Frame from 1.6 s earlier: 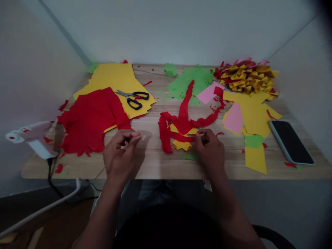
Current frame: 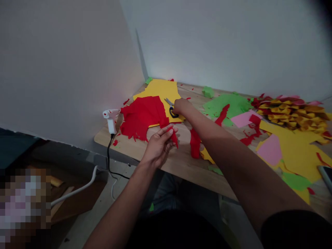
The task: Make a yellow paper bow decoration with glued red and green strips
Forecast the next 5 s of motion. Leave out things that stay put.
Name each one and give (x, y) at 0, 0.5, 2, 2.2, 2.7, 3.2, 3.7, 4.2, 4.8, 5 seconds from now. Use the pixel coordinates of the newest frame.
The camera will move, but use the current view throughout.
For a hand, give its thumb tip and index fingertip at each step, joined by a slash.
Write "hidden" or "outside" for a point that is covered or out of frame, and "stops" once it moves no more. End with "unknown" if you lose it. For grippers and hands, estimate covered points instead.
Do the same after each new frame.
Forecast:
short red paper strip: (172, 134) (176, 134) (184, 147) (186, 139) (185, 143) (190, 143) (195, 144) (196, 145) (194, 148) (198, 150)
black-handled scissors: (173, 107) (210, 115) (215, 178) (211, 172) (220, 176) (201, 173) (203, 169) (202, 170) (204, 171) (208, 168)
left hand: (173, 131)/(172, 126) (177, 130)/(169, 120) (184, 142)/(185, 139) (187, 134)/(192, 141) (192, 128)/(190, 151) (194, 130)/(203, 122) (195, 143)/(198, 123) (194, 139)/(194, 124) (196, 141)/(186, 124) (201, 145)/(191, 127)
right hand: (174, 112)/(175, 106) (199, 127)/(200, 115) (204, 186)/(207, 171) (204, 191)/(204, 167) (217, 207)/(211, 168) (193, 185)/(192, 165) (193, 183)/(189, 170) (189, 182)/(190, 167) (194, 183)/(194, 171) (195, 182)/(197, 168)

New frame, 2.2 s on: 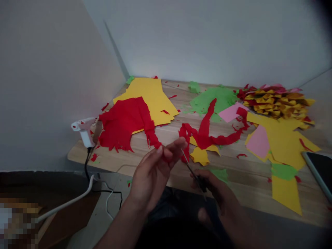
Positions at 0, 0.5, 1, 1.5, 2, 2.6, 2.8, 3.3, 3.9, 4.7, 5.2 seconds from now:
short red paper strip: (167, 153) (154, 175) (171, 158) (178, 157) (180, 158) (180, 159) (184, 160) (185, 162) (184, 167) (171, 160) (170, 155)
black-handled scissors: (201, 183) (209, 192) (189, 190) (189, 187) (189, 187) (192, 187) (196, 183) (193, 181) (197, 182) (195, 182) (181, 206)
left hand: (168, 147)/(174, 155) (162, 151)/(163, 183) (175, 142)/(185, 130) (178, 157)/(180, 131) (177, 150)/(177, 131) (181, 152)/(169, 130) (187, 156)/(175, 133) (186, 155)/(173, 132) (187, 160)/(176, 137) (170, 148)/(172, 133) (152, 141)/(165, 126)
right hand: (196, 207)/(194, 175) (210, 232)/(201, 181) (182, 205)/(179, 177) (179, 208)/(176, 186) (176, 205)/(177, 182) (181, 205)/(182, 185) (183, 202)/(185, 181) (181, 197)/(183, 181) (185, 199)/(187, 181) (191, 203)/(186, 181) outside/(171, 213)

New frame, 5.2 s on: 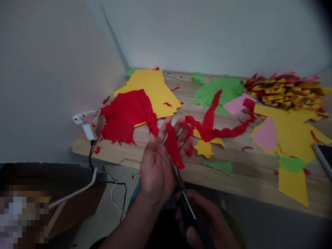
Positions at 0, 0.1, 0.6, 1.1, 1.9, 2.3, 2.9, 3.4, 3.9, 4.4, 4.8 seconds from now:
short red paper strip: (173, 146) (174, 147) (178, 152) (176, 157) hidden hidden (192, 168) (194, 176) (190, 166) (190, 166) (185, 159)
black-handled scissors: (184, 196) (184, 193) (186, 195) (191, 208) (226, 166) (236, 166) (229, 185) (205, 195) (198, 191) (197, 187) (197, 180)
left hand: (154, 132)/(168, 116) (154, 133)/(169, 117) (153, 146)/(172, 122) (170, 138)/(168, 120) (179, 186)/(176, 190) (216, 215)/(214, 189) (198, 173)/(193, 179) (194, 166)/(197, 177) (189, 160)/(183, 170) (190, 160)/(185, 171) (189, 160)/(180, 156)
right hand: (182, 237)/(174, 202) (182, 234)/(173, 202) outside/(175, 221) (196, 236)/(183, 212) (219, 181)/(214, 165) (231, 179)/(223, 164) (216, 200)/(217, 178) (193, 215)/(194, 186) (184, 211)/(187, 187) (183, 200)/(188, 182) (187, 198)/(188, 177)

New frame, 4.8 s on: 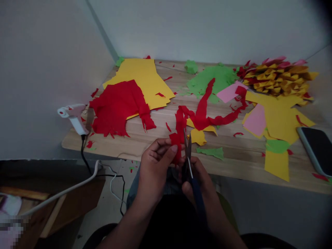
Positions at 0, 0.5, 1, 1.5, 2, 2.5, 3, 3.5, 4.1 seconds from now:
short red paper strip: (176, 146) (166, 132) (162, 131) (159, 130) (148, 136) (153, 131) (159, 132) (154, 134) (148, 133)
black-handled scissors: (188, 165) (190, 165) (188, 172) (191, 165) (183, 145) (180, 153) (185, 161) (183, 163) (180, 158)
left hand: (180, 146)/(172, 143) (169, 137)/(163, 132) (169, 135)/(160, 130) (164, 134)/(158, 131) (154, 138)/(148, 137) (163, 140)/(153, 133) (166, 141)/(155, 133) (162, 141)/(151, 132) (155, 138)/(146, 131)
right hand: (178, 181)/(180, 163) (178, 183)/(180, 164) (180, 184)/(183, 168) (183, 181)/(187, 165) (170, 173)/(176, 145) (177, 168)/(179, 150) (179, 168)/(181, 154) (178, 168)/(175, 155) (173, 171)/(175, 154)

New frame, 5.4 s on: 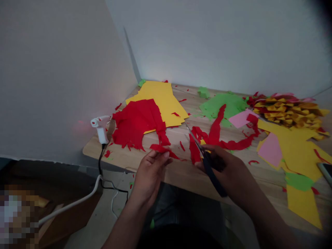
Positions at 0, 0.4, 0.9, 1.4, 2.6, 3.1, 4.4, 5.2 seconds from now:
short red paper strip: (163, 150) (145, 155) (98, 171) hidden hidden hidden (216, 148) (217, 146)
black-handled scissors: (203, 152) (166, 109) stops
white hot glue gun: (100, 124) (100, 124) (99, 125) (197, 162) (236, 164) (235, 163) (238, 163) (240, 163)
left hand: (170, 153)/(166, 152) (142, 157)/(145, 158) (105, 181)/(97, 184) unknown
right hand: (199, 163)/(198, 150) (168, 113)/(167, 108) (86, 133)/(104, 133) (176, 168)/(173, 162) (235, 176)/(232, 176) (235, 177)/(233, 179) (236, 176)/(239, 178) (239, 179)/(240, 181)

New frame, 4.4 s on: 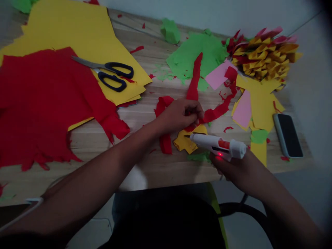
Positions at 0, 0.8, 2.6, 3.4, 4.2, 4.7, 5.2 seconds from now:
short red paper strip: (191, 127) (191, 125) hidden hidden hidden outside (199, 157)
white hot glue gun: (218, 146) (220, 145) hidden outside outside outside outside

